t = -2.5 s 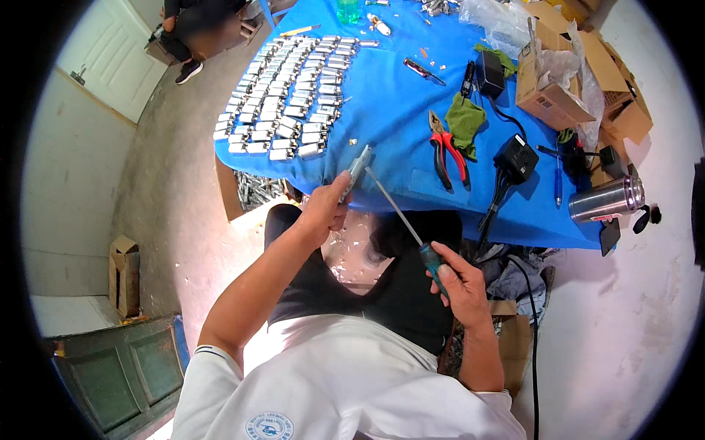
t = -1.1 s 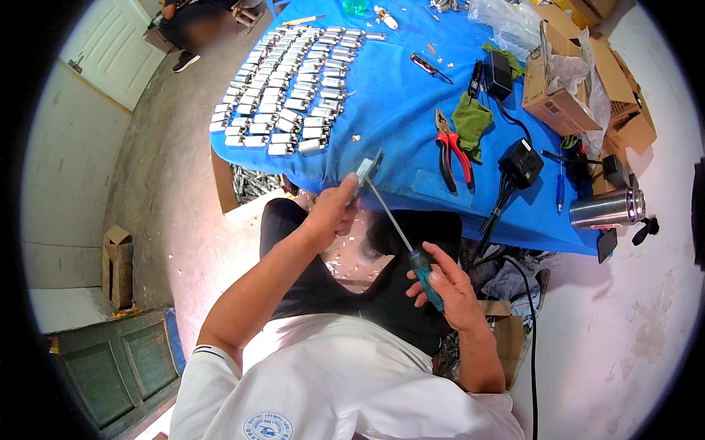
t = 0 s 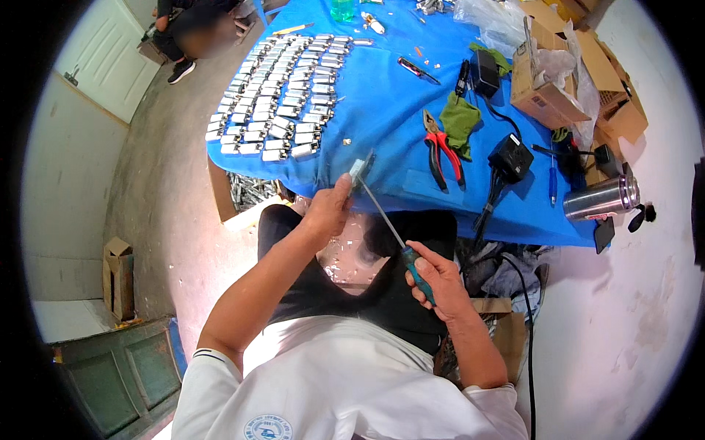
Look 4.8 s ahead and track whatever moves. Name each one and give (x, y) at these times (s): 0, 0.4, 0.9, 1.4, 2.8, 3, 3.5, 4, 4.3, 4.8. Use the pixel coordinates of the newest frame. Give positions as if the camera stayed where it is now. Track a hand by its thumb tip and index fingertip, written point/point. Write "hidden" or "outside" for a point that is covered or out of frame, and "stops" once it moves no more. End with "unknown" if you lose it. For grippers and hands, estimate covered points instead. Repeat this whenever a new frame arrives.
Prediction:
teal-handled screwdriver: (399, 241) (398, 234) (401, 236) (398, 230) (399, 224) (400, 225) (397, 234) (404, 226) (399, 229) (397, 222)

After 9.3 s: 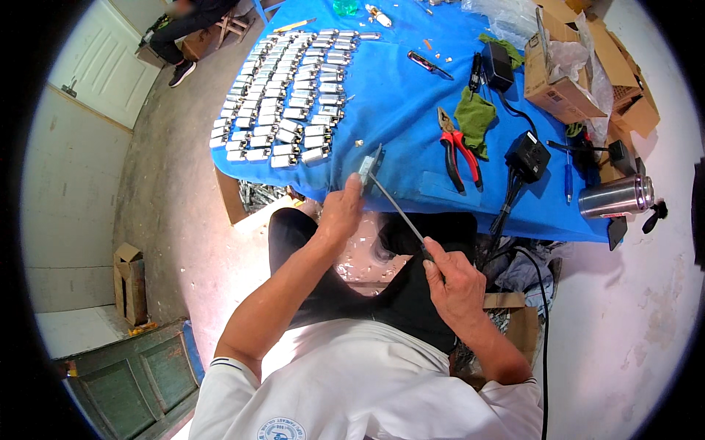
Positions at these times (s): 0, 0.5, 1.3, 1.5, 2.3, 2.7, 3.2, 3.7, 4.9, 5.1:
teal-handled screwdriver: (414, 230) (426, 226) (418, 232) (419, 232) (437, 177) (410, 187) (403, 190) (397, 190) (408, 230) (406, 224)
silver metal hinge: (368, 168) (367, 170) (366, 170) (367, 169) (394, 217) (388, 253) (389, 258) (387, 261) (378, 244) (377, 239)
left hand: (356, 172)/(355, 207) (353, 172)/(351, 206) (353, 173)/(353, 207) (354, 172)/(352, 207) (379, 227)/(374, 257) (378, 232)/(400, 252) (375, 234)/(401, 246) (367, 229)/(394, 234) (364, 214)/(383, 235) (360, 211)/(381, 228)
right hand: (430, 268)/(431, 241) (444, 264)/(442, 235) (443, 264)/(437, 242) (441, 262)/(436, 240) (411, 207)/(413, 204) (398, 221)/(398, 213) (392, 228)/(395, 220) (384, 229)/(389, 219) (386, 277)/(398, 266) (389, 277)/(395, 261)

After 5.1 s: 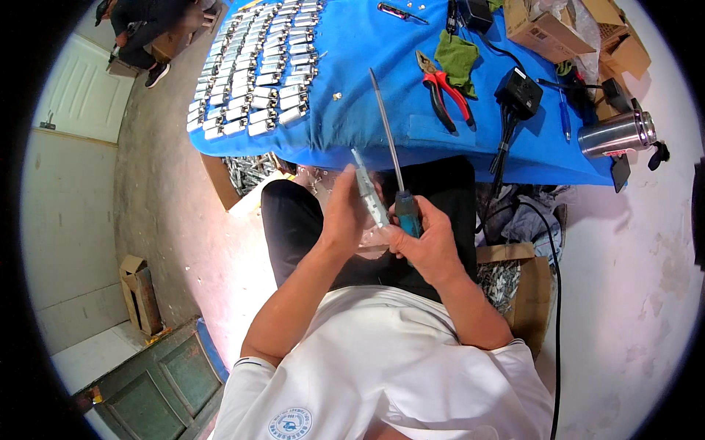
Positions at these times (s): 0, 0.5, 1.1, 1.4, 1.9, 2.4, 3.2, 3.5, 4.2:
teal-handled screwdriver: (398, 173) (414, 173) (427, 173) (430, 198) (428, 191) (431, 193) (426, 190) (423, 188) (403, 194)
silver metal hinge: (369, 192) (371, 180) (354, 147) (353, 148) (352, 150) (353, 149) (351, 149) (352, 144) (356, 129)
left hand: (347, 166)/(372, 182) (366, 171)/(384, 188) (347, 131)/(356, 161) (340, 130)/(355, 163) (338, 131)/(354, 165) (339, 131)/(355, 165) (340, 132)/(353, 165) (341, 136)/(355, 158) (342, 128)/(351, 163)
right hand: (386, 232)/(391, 214) (390, 214)/(398, 202) (433, 219)/(435, 188) (453, 240)/(451, 210) (460, 224)/(450, 197) (463, 225)/(452, 199) (462, 218)/(448, 192) (454, 217)/(442, 191) (420, 235)/(415, 203)

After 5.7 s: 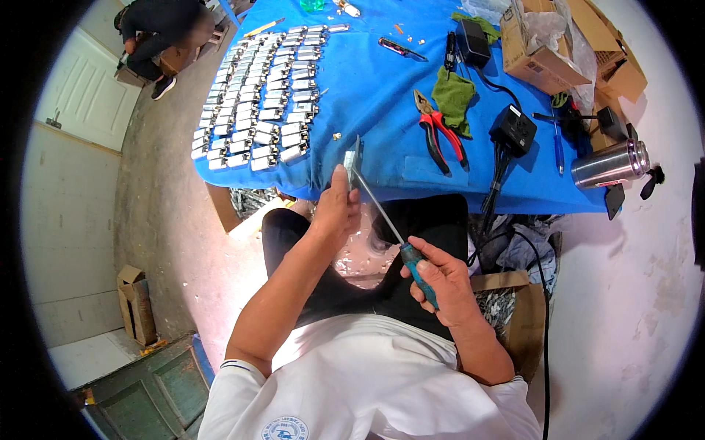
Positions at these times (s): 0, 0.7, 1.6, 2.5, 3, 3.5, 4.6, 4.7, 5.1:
teal-handled screwdriver: (398, 238) (390, 237) (398, 230) (403, 216) (400, 220) (405, 221) (414, 196) (414, 199) (408, 205)
left hand: (339, 165)/(350, 198) (338, 165)/(349, 200) (335, 165)/(343, 199) (333, 164)/(340, 202) (332, 165)/(335, 203) stops
right hand: (418, 266)/(410, 243) (403, 276)/(401, 245) (420, 258)/(411, 234) (421, 249)/(418, 221) (417, 251)/(414, 226) (427, 254)/(423, 227) (441, 225)/(429, 198) (438, 228)/(426, 200) (436, 236)/(423, 207)

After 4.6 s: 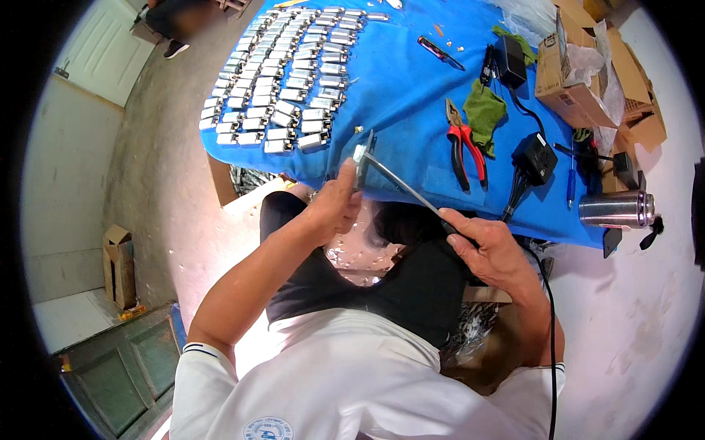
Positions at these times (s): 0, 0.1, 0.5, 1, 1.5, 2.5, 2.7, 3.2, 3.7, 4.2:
teal-handled screwdriver: (432, 208) (431, 210) (424, 215) (426, 220) (423, 213) (421, 215) (420, 218) stops
left hand: (350, 159)/(344, 201) (349, 158)/(343, 200) (351, 158)/(345, 198) (357, 159)/(349, 200) (356, 158)/(351, 199) (351, 158)/(348, 198) (352, 157)/(347, 198) (351, 154)/(350, 197) (351, 156)/(359, 195) (349, 155)/(345, 196)
right hand: (453, 241)/(446, 213) (449, 243)/(443, 213) (445, 250)/(438, 220) (448, 261)/(444, 229) (444, 257)/(437, 225) (440, 258)/(435, 227) (438, 258)/(433, 226) (435, 255)/(429, 223) (435, 249)/(429, 223) (434, 256)/(428, 227)

